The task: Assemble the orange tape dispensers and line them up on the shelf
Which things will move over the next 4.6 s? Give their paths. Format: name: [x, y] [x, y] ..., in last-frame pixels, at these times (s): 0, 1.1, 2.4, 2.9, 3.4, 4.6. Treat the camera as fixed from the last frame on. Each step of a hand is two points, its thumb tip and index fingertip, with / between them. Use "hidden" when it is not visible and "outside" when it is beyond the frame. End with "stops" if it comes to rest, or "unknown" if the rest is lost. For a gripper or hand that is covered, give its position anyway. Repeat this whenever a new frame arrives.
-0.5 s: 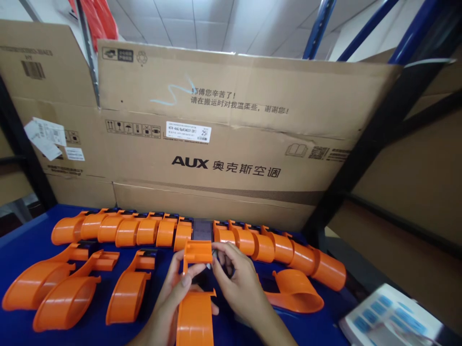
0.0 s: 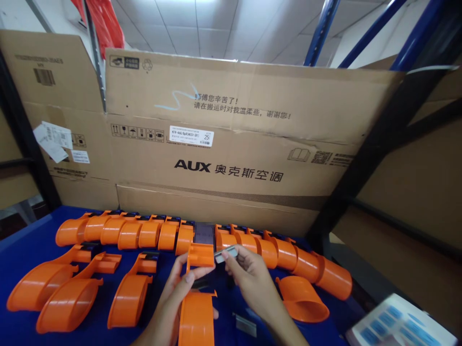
orange tape dispenser body: [198, 300] hidden [199, 302] [198, 309] [180, 302] [181, 306]
serrated metal blade: [226, 254] [223, 252] [217, 250] [207, 253] [192, 240] [196, 247]
right hand: [222, 249]/[223, 261] [220, 251]/[219, 259] [220, 252]/[213, 246] [225, 277]/[213, 247] [213, 286]/[209, 286] [246, 249]/[239, 253]

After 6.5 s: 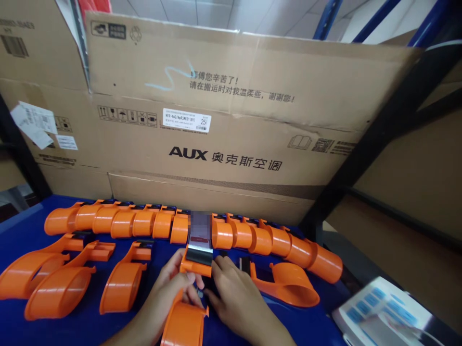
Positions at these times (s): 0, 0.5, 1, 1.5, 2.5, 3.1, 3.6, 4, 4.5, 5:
orange tape dispenser body: [186, 309] [191, 307] [189, 302] [190, 301] [190, 300] [191, 301] [198, 302] [196, 306] [192, 305] [205, 306]
serrated metal blade: [200, 249] [197, 249] [193, 245] [192, 244] [194, 245] [195, 245] hidden hidden hidden hidden
black plastic roller: [199, 258] [197, 256] [193, 252] [192, 250] [194, 252] [194, 252] [203, 267] hidden hidden hidden
blue plastic side plate: [222, 267] [228, 253] [222, 254] [219, 256] [206, 261] [206, 261] [216, 277] [205, 280] [197, 269] [203, 277]
left hand: [197, 269]/[197, 262] [200, 260]/[199, 255] [196, 256]/[197, 255] [195, 254]/[197, 253] [198, 255]/[198, 252] [199, 256]/[201, 249] [211, 290]/[211, 252] [208, 275]/[217, 268] [188, 257]/[201, 261] [203, 274]/[212, 264]
right hand: [211, 286]/[202, 271] [221, 250]/[220, 247] [220, 251]/[219, 255] [217, 257]/[219, 260] [210, 267]/[208, 276] [209, 269]/[213, 278] [221, 263]/[211, 255] [207, 269]/[220, 275] [224, 293]/[216, 287] [231, 273]/[223, 273]

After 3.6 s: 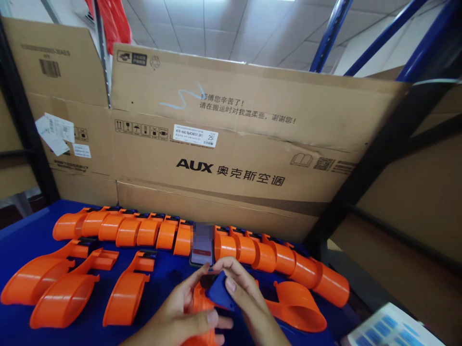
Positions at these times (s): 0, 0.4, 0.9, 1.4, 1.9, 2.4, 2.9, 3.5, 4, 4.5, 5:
orange tape dispenser body: [202, 317] [200, 322] [194, 321] [209, 323] [209, 320] [216, 312] [219, 306] [198, 280] [196, 279] [195, 278] [215, 290]
blue plastic side plate: [221, 291] [209, 294] [200, 283] [207, 291] [201, 284] [196, 277] [195, 278] hidden hidden hidden [233, 237]
translucent blue plastic cover: hidden hidden hidden hidden [233, 272] [226, 265] [221, 274] [216, 285] [214, 288] [214, 286] [228, 257]
left hand: [216, 305]/[215, 265] [213, 290]/[221, 283] [192, 270]/[204, 274] [207, 288]/[216, 278] [201, 281]/[211, 267] [197, 274]/[205, 261] [200, 275]/[201, 258] [198, 280]/[195, 248] [200, 274]/[195, 260] [196, 276]/[192, 250] [209, 315]/[209, 265]
right hand: [226, 277]/[215, 269] [211, 283]/[224, 290] [226, 310]/[218, 303] [235, 289]/[226, 289] [234, 261]/[227, 253] [234, 266]/[227, 252] [221, 283]/[217, 257] [212, 304]/[213, 260] [212, 305]/[210, 261] [213, 301]/[214, 259] [237, 265]/[224, 256]

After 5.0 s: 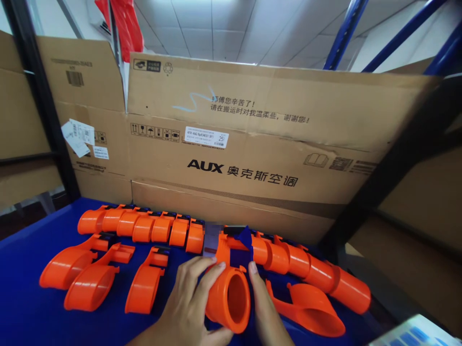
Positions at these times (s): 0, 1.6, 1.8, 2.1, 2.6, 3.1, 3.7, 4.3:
orange tape dispenser body: [228, 289] [117, 284] stops
orange tape dispenser body: [95, 282] [88, 272] [125, 285] [199, 311] [224, 304] [193, 313] [200, 309] [211, 310]
serrated metal blade: hidden [216, 297] [216, 297] [216, 297] [216, 297] [216, 297] [226, 276] [236, 254]
left hand: [223, 314]/[223, 264] [83, 282]/[105, 256] unknown
right hand: [250, 266]/[236, 257] [269, 257]/[244, 270] [249, 265]/[237, 274] [236, 265]/[228, 273] [239, 256]/[235, 268] [217, 302]/[216, 285] [228, 275]/[228, 278] [246, 254]/[244, 251]

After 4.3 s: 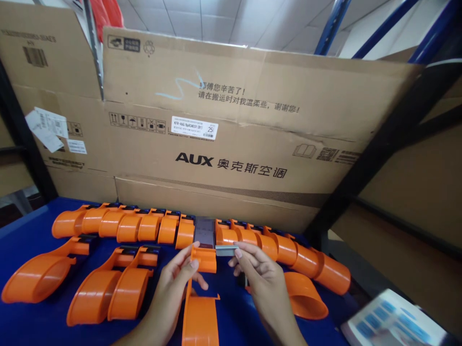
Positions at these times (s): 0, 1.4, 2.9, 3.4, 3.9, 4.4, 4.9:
orange tape dispenser body: [201, 307] [204, 307] [218, 319] [205, 314] [170, 311] [173, 319] [191, 322]
serrated metal blade: [226, 250] [219, 251] [226, 289] [214, 269] [197, 248] [201, 252] [212, 262]
left hand: [198, 253]/[197, 243] [202, 256]/[197, 238] [219, 301]/[227, 281] [209, 273]/[216, 263] [183, 248]/[197, 254] [185, 254]/[196, 252] [201, 261]/[206, 254]
right hand: [236, 248]/[234, 244] [227, 258]/[224, 255] unknown

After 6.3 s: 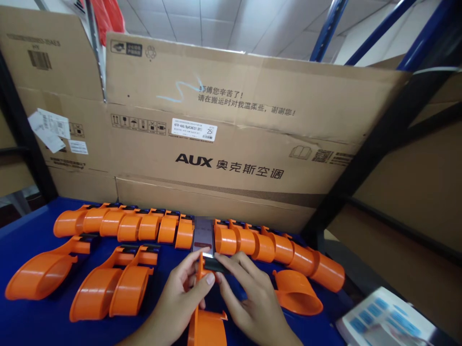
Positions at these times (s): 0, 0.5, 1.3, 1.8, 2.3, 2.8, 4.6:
orange tape dispenser body: [206, 315] [205, 312] [198, 309] [199, 309] [200, 311] [199, 307] [202, 316]
black plastic roller: [215, 264] [209, 262] [202, 257] [202, 258] [204, 260] [201, 257] hidden
blue plastic side plate: hidden hidden [210, 284] [229, 258] [225, 258] [222, 257] [215, 280]
left hand: [214, 269]/[210, 245] [210, 262]/[203, 233] [205, 267]/[205, 248] [209, 264]/[205, 253] [212, 266]/[207, 254] [208, 259]/[206, 253] [216, 279]/[220, 263]
right hand: [223, 275]/[215, 255] [226, 267]/[219, 241] [207, 285]/[197, 263] [225, 252]/[225, 246] unknown

